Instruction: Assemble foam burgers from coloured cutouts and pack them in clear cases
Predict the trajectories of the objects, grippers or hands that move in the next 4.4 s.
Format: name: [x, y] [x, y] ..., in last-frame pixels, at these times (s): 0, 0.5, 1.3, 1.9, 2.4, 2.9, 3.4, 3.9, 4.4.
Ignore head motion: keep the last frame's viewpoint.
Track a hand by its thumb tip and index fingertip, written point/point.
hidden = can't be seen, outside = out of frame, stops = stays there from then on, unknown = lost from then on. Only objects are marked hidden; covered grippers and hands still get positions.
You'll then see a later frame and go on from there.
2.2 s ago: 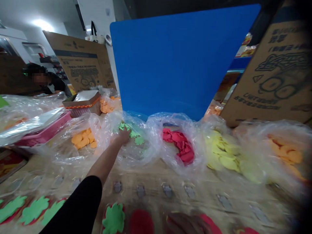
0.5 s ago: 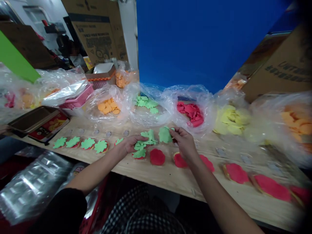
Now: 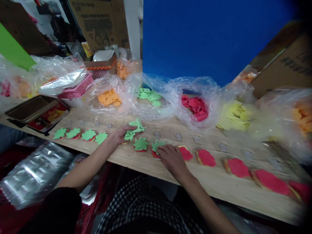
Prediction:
bunch of green foam lettuce cutouts: [134, 129] [155, 137] [165, 132] [201, 150] [191, 139] [215, 145] [244, 152] [237, 148] [251, 156]
green foam lettuce cutout: hidden hidden [184, 149] [192, 150] stops
green foam lettuce cutout: hidden hidden hidden [204, 145] [211, 151] [213, 153] [215, 154] stops
green foam lettuce cutout: hidden hidden hidden hidden hidden [229, 154] [263, 156] [254, 163] [252, 169]
left hand: [136, 129]/[139, 126] [159, 138]/[163, 133] [167, 133]/[170, 127] [212, 157]/[219, 139] [192, 142]/[194, 131] [225, 140]/[227, 138] [259, 152]/[249, 146] [243, 148]/[238, 140] [252, 164]/[260, 155]
right hand: [160, 155]/[156, 152] [176, 135]/[174, 126] [187, 162]/[180, 157] [211, 140]/[211, 140] [214, 161]/[209, 159] [217, 157]/[220, 145] [268, 158]/[261, 155] [253, 170]/[248, 167] [254, 175]/[248, 170]

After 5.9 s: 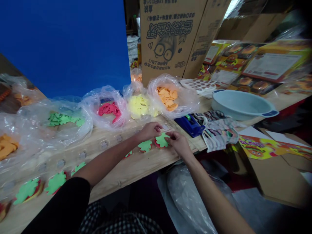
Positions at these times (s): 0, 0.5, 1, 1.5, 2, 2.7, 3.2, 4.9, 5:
left hand: [161, 135]/[163, 129] [157, 141]/[159, 139] [163, 149]/[160, 140] [138, 149]/[140, 147] [142, 146]/[141, 146] [143, 146]/[144, 143] [143, 144]/[144, 145] [54, 119]/[55, 119] [60, 111]/[58, 111]
right hand: [165, 137]/[165, 134] [168, 143]/[167, 140] [166, 142]/[165, 142] [152, 148]/[151, 140] [148, 147]/[149, 144] [145, 148]/[147, 139] [144, 151]/[145, 145] [150, 144]/[149, 140] [152, 141]/[151, 138]

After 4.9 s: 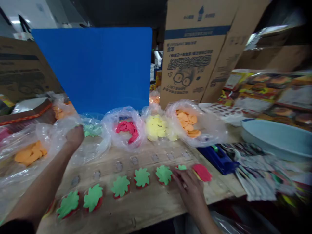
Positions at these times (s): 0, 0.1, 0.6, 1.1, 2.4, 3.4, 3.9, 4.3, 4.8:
green foam lettuce cutout: hidden hidden [214, 168] [208, 170] [205, 168] stops
bunch of orange foam bun cutouts: hidden hidden hidden hidden [191, 130] [196, 121] [193, 120] [199, 121] [207, 117]
orange foam bun cutout: hidden hidden hidden hidden hidden [203, 123] [210, 121] [209, 129] [212, 120]
left hand: [83, 133]/[83, 132] [89, 127]/[88, 126] [215, 165]/[208, 159] [207, 170]/[205, 162] [191, 140]/[186, 131] [194, 123]/[194, 122] [195, 115]/[191, 115] [199, 116]/[195, 117] [202, 114]/[200, 114]
right hand: [174, 177]/[172, 171] [178, 174]/[175, 169] [222, 170]/[219, 164] [216, 173]/[215, 170] [187, 129]/[193, 130] [206, 121]/[205, 115] [214, 119]/[216, 116] [212, 125]/[212, 124] [212, 121]/[211, 119]

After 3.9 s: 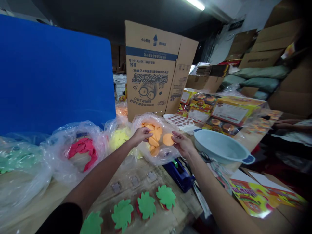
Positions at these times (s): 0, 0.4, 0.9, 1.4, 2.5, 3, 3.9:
bunch of orange foam bun cutouts: [154, 139] [159, 140] [164, 137] [165, 137] [161, 140] [153, 140] hidden
orange foam bun cutout: [168, 139] [169, 147] [168, 139] hidden hidden hidden hidden
orange foam bun cutout: hidden hidden hidden [172, 141] [171, 144] [182, 143] hidden
left hand: [154, 134]/[152, 134] [158, 136]/[156, 135] [160, 133]/[158, 133] [160, 134]/[160, 133] [156, 138]/[155, 138] [148, 138]/[146, 138] [118, 168]/[119, 159]
right hand: [172, 137]/[173, 133] [171, 142]/[170, 141] [168, 142]/[168, 139] [173, 144]/[172, 141] [179, 143]/[176, 144] [189, 142]/[187, 143] unknown

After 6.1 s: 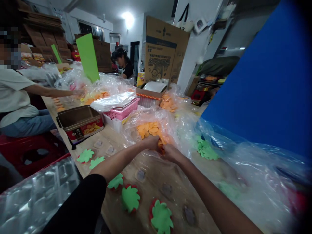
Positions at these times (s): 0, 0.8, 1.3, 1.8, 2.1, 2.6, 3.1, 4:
bunch of orange foam bun cutouts: hidden [124, 131] [52, 159] [30, 182] [49, 180] [60, 188] [71, 189] [91, 191]
orange foam bun cutout: hidden [156, 146] [111, 145] [82, 160] [82, 159] stops
orange foam bun cutout: hidden hidden hidden hidden [72, 164] [95, 164] stops

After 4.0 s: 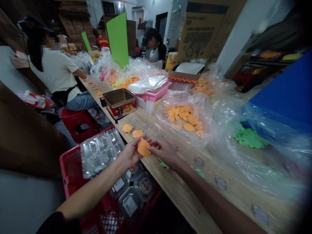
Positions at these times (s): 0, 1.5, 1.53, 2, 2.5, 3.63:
orange foam bun cutout: [145, 149] [153, 144] stops
orange foam bun cutout: hidden [202, 166] [201, 168] [197, 174] [197, 174] hidden
bunch of orange foam bun cutouts: hidden hidden hidden hidden [191, 121] [265, 211]
left hand: [141, 138]/[147, 136] [200, 166]/[201, 166] [200, 167]/[201, 167] [180, 125]/[188, 125] [191, 124]/[188, 121] [286, 228]/[257, 208]
right hand: [149, 148]/[150, 147] [213, 174]/[213, 174] [212, 176]/[211, 176] [224, 189]/[216, 181] [257, 203]/[248, 194] [275, 224]/[267, 218]

